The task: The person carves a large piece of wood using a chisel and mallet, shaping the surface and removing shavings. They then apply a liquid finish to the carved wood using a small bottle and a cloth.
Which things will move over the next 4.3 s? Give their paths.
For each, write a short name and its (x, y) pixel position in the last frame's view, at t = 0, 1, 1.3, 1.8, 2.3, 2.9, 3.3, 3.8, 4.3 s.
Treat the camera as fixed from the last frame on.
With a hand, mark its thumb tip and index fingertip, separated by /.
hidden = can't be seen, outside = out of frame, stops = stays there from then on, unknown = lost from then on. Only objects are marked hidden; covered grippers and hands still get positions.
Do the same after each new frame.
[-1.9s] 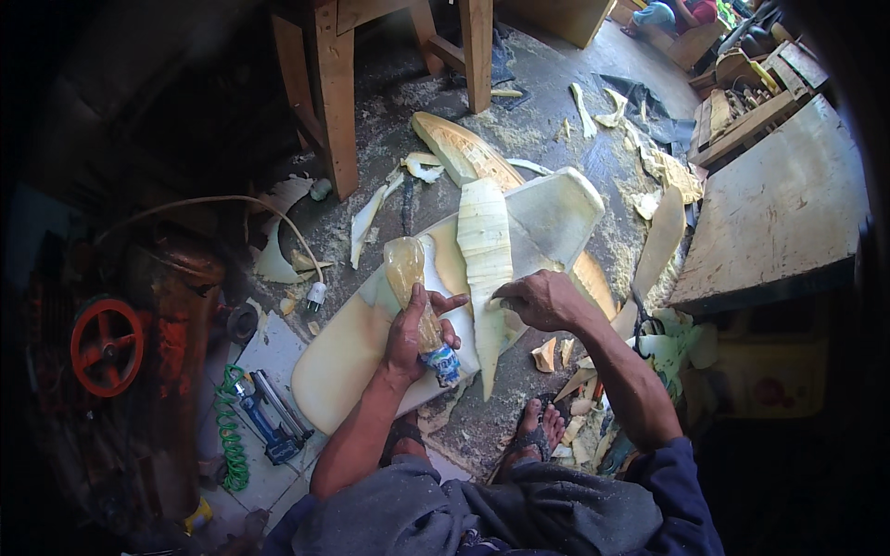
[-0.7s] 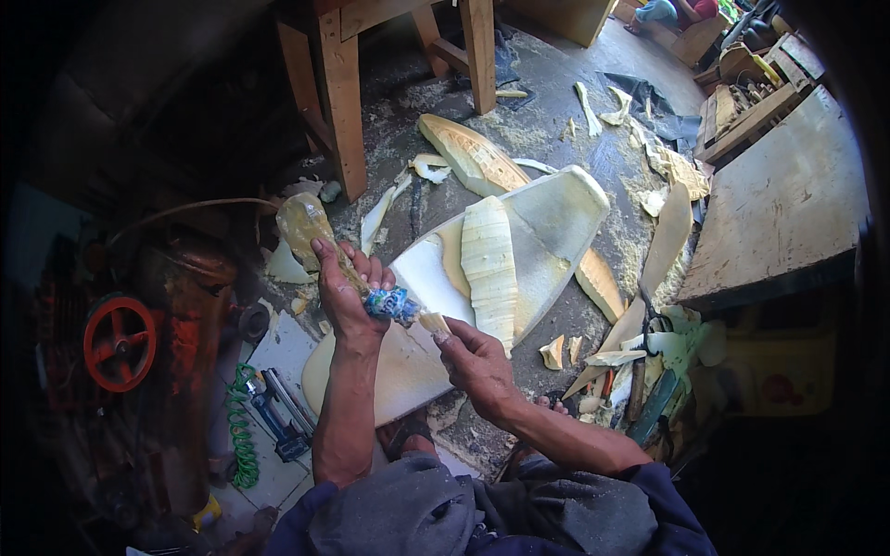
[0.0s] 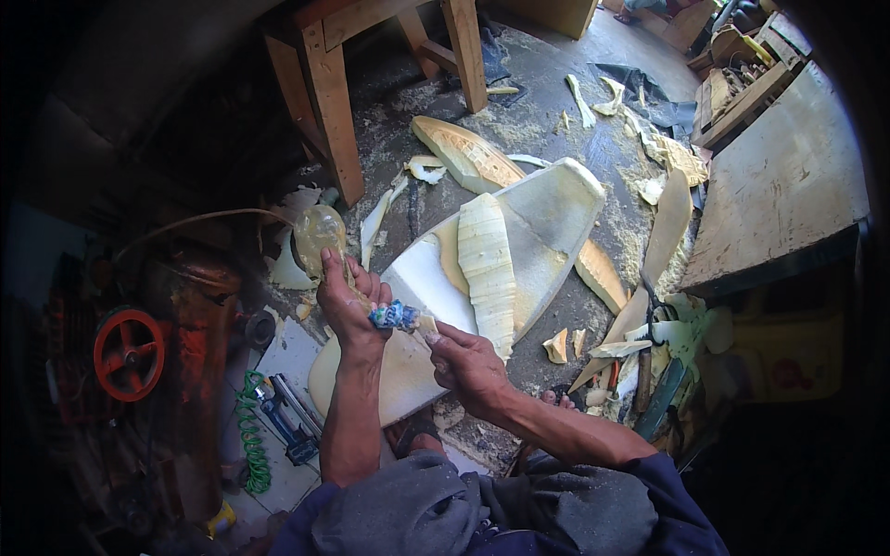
clear plastic glue bottle with blue label: (350, 282) (376, 264) (371, 277) (372, 302) (395, 340) (400, 348) stops
small yellow foam applicator pad: (426, 324) (567, 253) (542, 262) (678, 305) (672, 344) (677, 215) (662, 208) (654, 216) (673, 227)
large shaped foam seat cushion: (452, 285) (454, 295) (459, 301) (489, 299) (522, 297) (553, 304) stops
ridged pale tapered foam strip: (487, 270) (487, 270) (498, 277) (640, 291) (647, 326) (657, 341) stops
left hand: (320, 250)/(349, 266) (389, 254)/(388, 267) (383, 276)/(391, 274) (381, 298)/(384, 289) (407, 345)/(410, 322) (409, 356)/(421, 348) stops
right hand: (428, 339)/(418, 323) (556, 285)/(561, 247) (499, 325)/(550, 263) (622, 335)/(672, 310) (648, 359)/(677, 340) (685, 226)/(684, 213) (665, 208)/(665, 205) (665, 217)/(664, 212) (671, 236)/(667, 228)

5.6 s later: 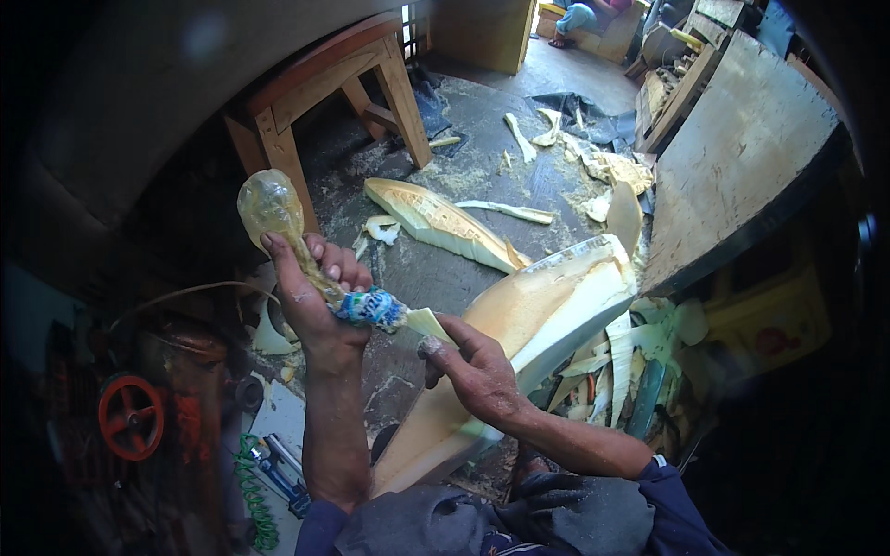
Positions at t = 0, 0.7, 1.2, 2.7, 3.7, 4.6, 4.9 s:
clear plastic glue bottle with blue label: (309, 264) (325, 277) (413, 305) (417, 264) (385, 281) (450, 309) (454, 308)
small yellow foam applicator pad: (426, 324) (404, 332) (547, 278) (511, 280) (471, 331) (616, 263) (618, 271)
left hand: (259, 237)/(313, 252) (282, 243)/(315, 274) (375, 271)/(414, 302) (395, 237)/(433, 231) (336, 249)/(374, 266) (405, 281)/(450, 298) (412, 282)/(457, 298)
right hand: (429, 343)/(419, 322) (407, 350)/(393, 327) (557, 288)/(545, 276) (516, 300)/(514, 273) (475, 350)/(471, 330) (625, 268)/(620, 262) (629, 279)/(625, 266)

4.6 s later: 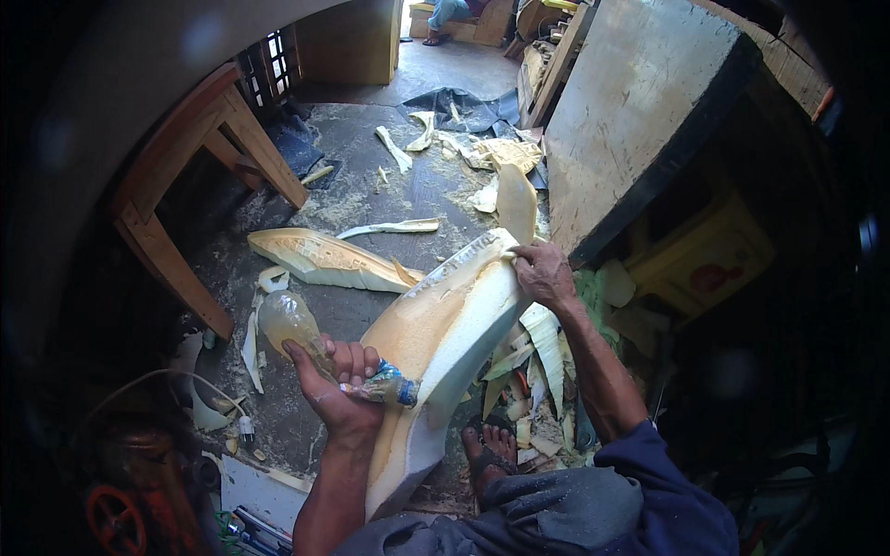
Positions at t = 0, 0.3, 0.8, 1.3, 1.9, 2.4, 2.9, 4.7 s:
clear plastic glue bottle with blue label: (331, 359) (334, 357) (343, 341) (366, 327) (394, 361) (397, 370) (318, 352) (326, 378)
small yellow foam applicator pad: (509, 254) (512, 263) (534, 251) (425, 283) hidden hidden (420, 273) (538, 258)
left hand: (282, 342)/(326, 348) (287, 342)/(332, 347) (297, 334)/(343, 322) (303, 331)/(350, 286) (324, 350)/(399, 341) (354, 336)/(402, 358) (262, 362)/(309, 297) (268, 357)/(311, 345)
right hand: (519, 257)/(514, 251) (525, 267)/(520, 255) (530, 265)/(525, 246) (434, 375)/(438, 279) (420, 414)/(422, 385) (425, 418)/(426, 391) (404, 387)/(425, 273) (543, 262)/(540, 254)

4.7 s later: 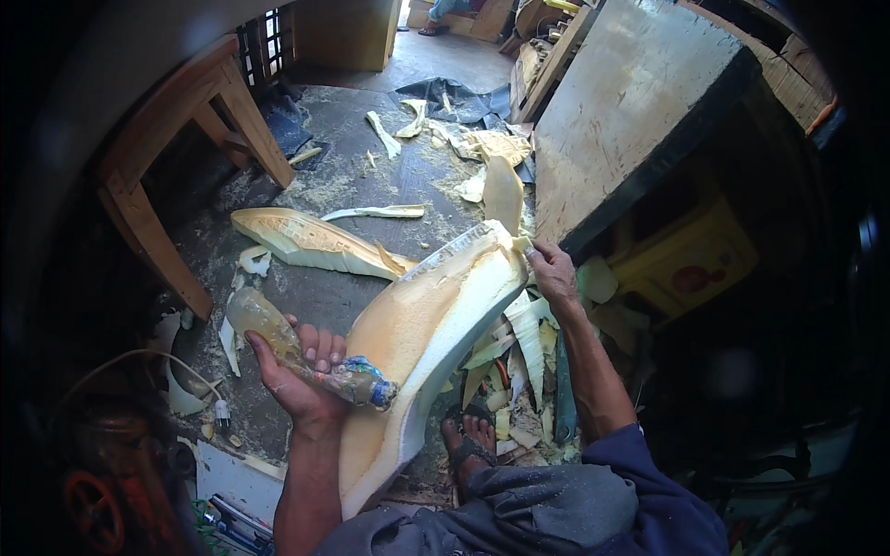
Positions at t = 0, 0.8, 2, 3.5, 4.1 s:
clear plastic glue bottle with blue label: (306, 354) (312, 350) (316, 347) (245, 341) (245, 345)
small yellow foam applicator pad: (523, 245) (491, 263) (427, 281) (360, 347) (359, 388)
left hand: (247, 331)/(292, 319) (248, 328)/(297, 315) (252, 327)/(301, 313) (206, 325)/(239, 316) (205, 331)/(239, 326)
right hand: (528, 248)/(525, 241) (498, 268)/(497, 260) (434, 292)/(430, 277) (361, 407)/(361, 327) (367, 390)/(345, 386)

